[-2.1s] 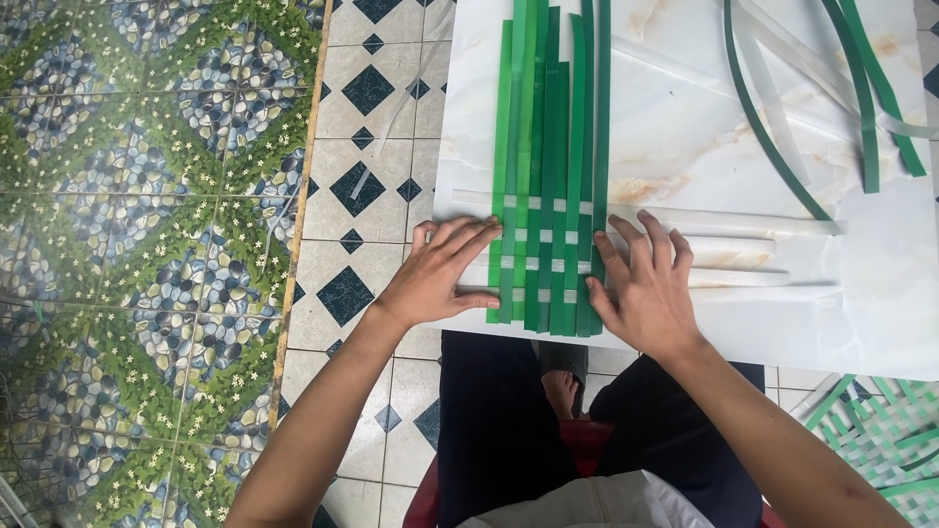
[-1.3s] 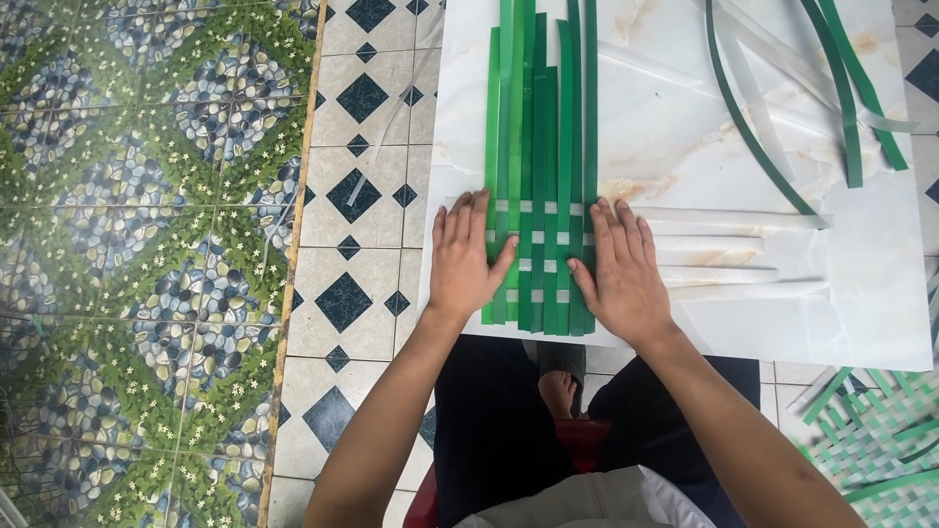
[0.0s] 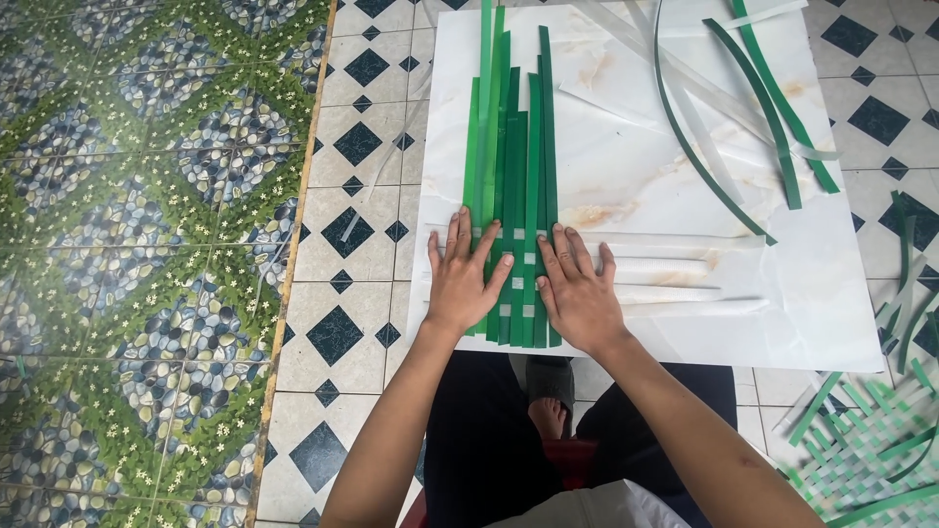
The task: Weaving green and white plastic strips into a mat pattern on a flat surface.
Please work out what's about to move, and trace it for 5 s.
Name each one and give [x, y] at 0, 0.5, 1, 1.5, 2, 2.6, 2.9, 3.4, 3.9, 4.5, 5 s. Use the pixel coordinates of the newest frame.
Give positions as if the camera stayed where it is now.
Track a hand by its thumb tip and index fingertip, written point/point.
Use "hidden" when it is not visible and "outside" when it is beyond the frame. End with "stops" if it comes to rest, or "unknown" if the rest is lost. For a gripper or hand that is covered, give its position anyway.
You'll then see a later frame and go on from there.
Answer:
woven mat of green and white strips: [511, 239] [491, 237] stops
left hand: [511, 259]/[499, 224] [520, 249]/[486, 207] [539, 252]/[480, 206] [532, 249]/[473, 212] [480, 233]/[467, 212] [508, 250]/[464, 219] [527, 269]/[471, 221] [538, 267]/[471, 220] [549, 266]/[470, 219] stops
right hand: [542, 279]/[539, 239] [531, 277]/[540, 227] [539, 281]/[542, 227] [535, 282]/[538, 227] [542, 275]/[538, 227] [533, 311]/[535, 232] [537, 294]/[535, 233] [533, 296]/[534, 233] [538, 299]/[543, 232] [537, 301]/[536, 231] [531, 304]/[532, 232]

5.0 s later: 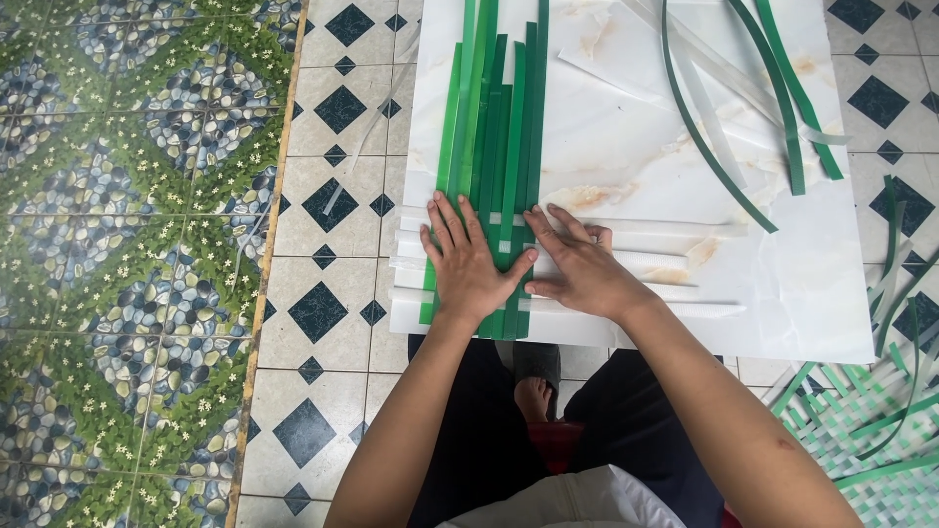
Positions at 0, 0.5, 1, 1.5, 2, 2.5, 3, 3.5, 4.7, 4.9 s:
dark green plastic strip: [676, 97] [676, 97] [676, 97] [676, 97] [681, 85] [737, 14] [693, 65] [910, 164] [580, 114] [573, 117]
left hand: [540, 254]/[461, 198] [538, 249]/[465, 192] [536, 231]/[464, 181] [541, 229]/[465, 181] [541, 227]/[465, 177] [541, 228]/[465, 179] [544, 238]/[465, 190] [543, 246]/[464, 196] [540, 275]/[463, 221] [541, 276]/[463, 221]
right hand: [523, 291]/[526, 215] [529, 250]/[528, 207] [539, 247]/[528, 197] [551, 231]/[539, 196] [730, 164]/[736, 160] [761, 111]/[771, 122] [688, 177]/[654, 186] [815, 221]/[804, 199] [575, 174]/[573, 161] [571, 180]/[574, 157]

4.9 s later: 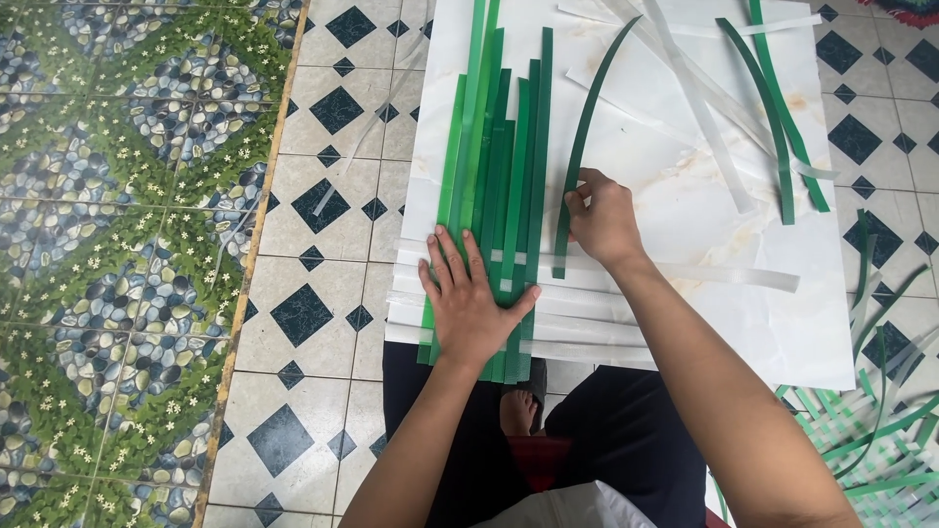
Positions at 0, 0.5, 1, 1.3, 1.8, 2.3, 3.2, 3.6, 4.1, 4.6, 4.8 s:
dark green plastic strip: [581, 136] [581, 143] [593, 149] [588, 155] [584, 158] [578, 161] [588, 184] [573, 190] stops
right hand: [576, 198]/[579, 176] [572, 236]/[580, 208] [585, 242]/[585, 232] [580, 253]/[583, 241] [578, 247]/[583, 242] [585, 229]/[580, 245] [584, 253]/[587, 249] [579, 252]/[582, 238] [603, 257]/[610, 264] [589, 352]/[595, 354] [582, 351]/[594, 344]

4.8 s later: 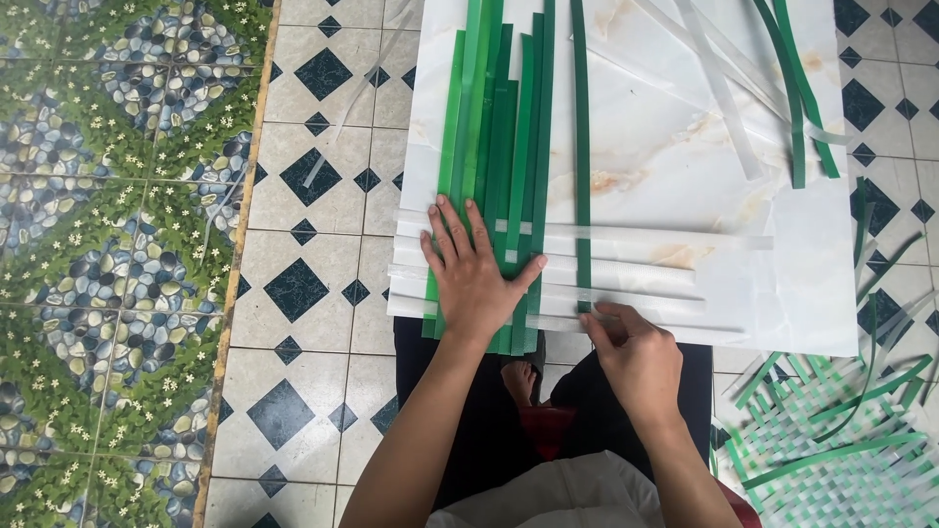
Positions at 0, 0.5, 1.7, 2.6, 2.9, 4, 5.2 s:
dark green plastic strip: [582, 153] [586, 159] [598, 170] [610, 183] [628, 195] [587, 184] [557, 181]
right hand: [588, 319]/[599, 312] [569, 305]/[590, 308] [588, 312]/[585, 316] [578, 342]/[574, 349] [578, 357]/[584, 359] [577, 266]/[589, 236] [553, 322]/[557, 256]

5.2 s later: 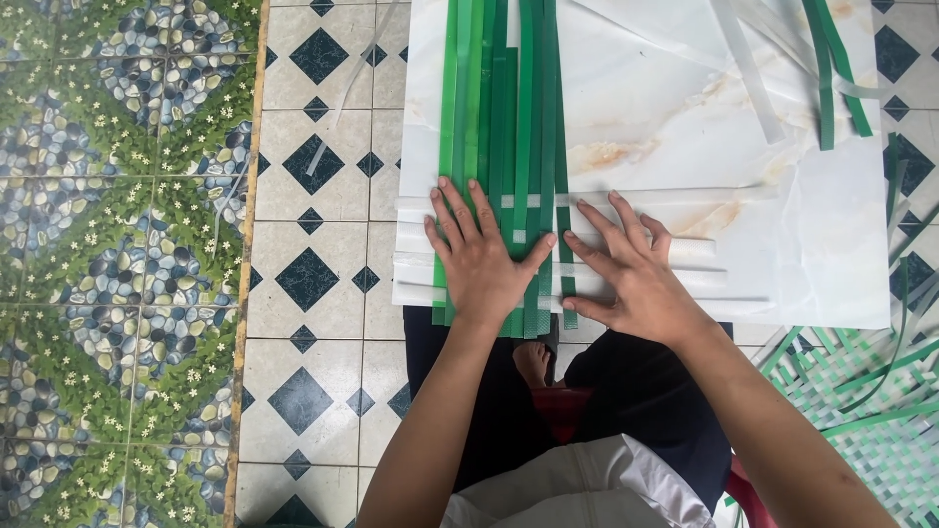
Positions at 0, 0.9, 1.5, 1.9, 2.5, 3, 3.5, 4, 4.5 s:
dark green plastic strip: [560, 157] [555, 136] [566, 123] stops
translucent white plastic strip: [647, 41] [647, 41] [647, 41] [647, 41] [647, 41] [647, 41] [647, 41] [657, 16] outside
left hand: [558, 237]/[472, 181] [557, 210]/[472, 158] [559, 191]/[483, 148] [576, 213]/[484, 146] [572, 208]/[490, 158] [571, 207]/[535, 145] [575, 204]/[537, 157] [578, 198]/[541, 149] [577, 198]/[540, 149]
right hand: [561, 306]/[563, 237] [550, 289]/[558, 218] [570, 243]/[570, 197] [600, 223]/[597, 180] [572, 211]/[580, 177] [578, 209]/[580, 183] [585, 200]/[580, 185] [627, 68]/[652, 34] [641, 44]/[669, 1]

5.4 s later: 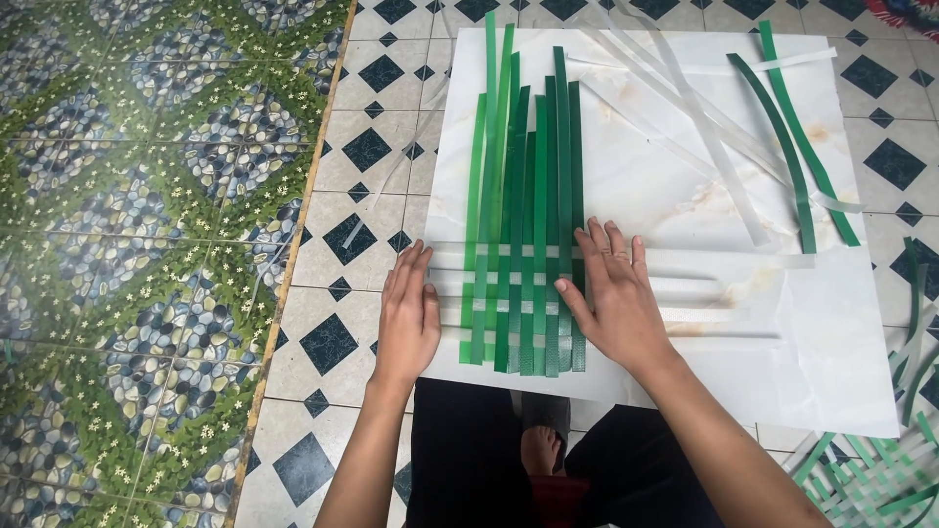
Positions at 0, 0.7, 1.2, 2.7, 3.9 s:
left hand: [427, 291]/[433, 249] [474, 291]/[465, 250] [470, 282]/[465, 247] [469, 283]/[472, 256] [470, 285]/[472, 254]
right hand: [556, 281]/[577, 233] [542, 341]/[560, 263] [543, 335]/[573, 266] [564, 296]/[565, 262] [594, 306]/[590, 269]

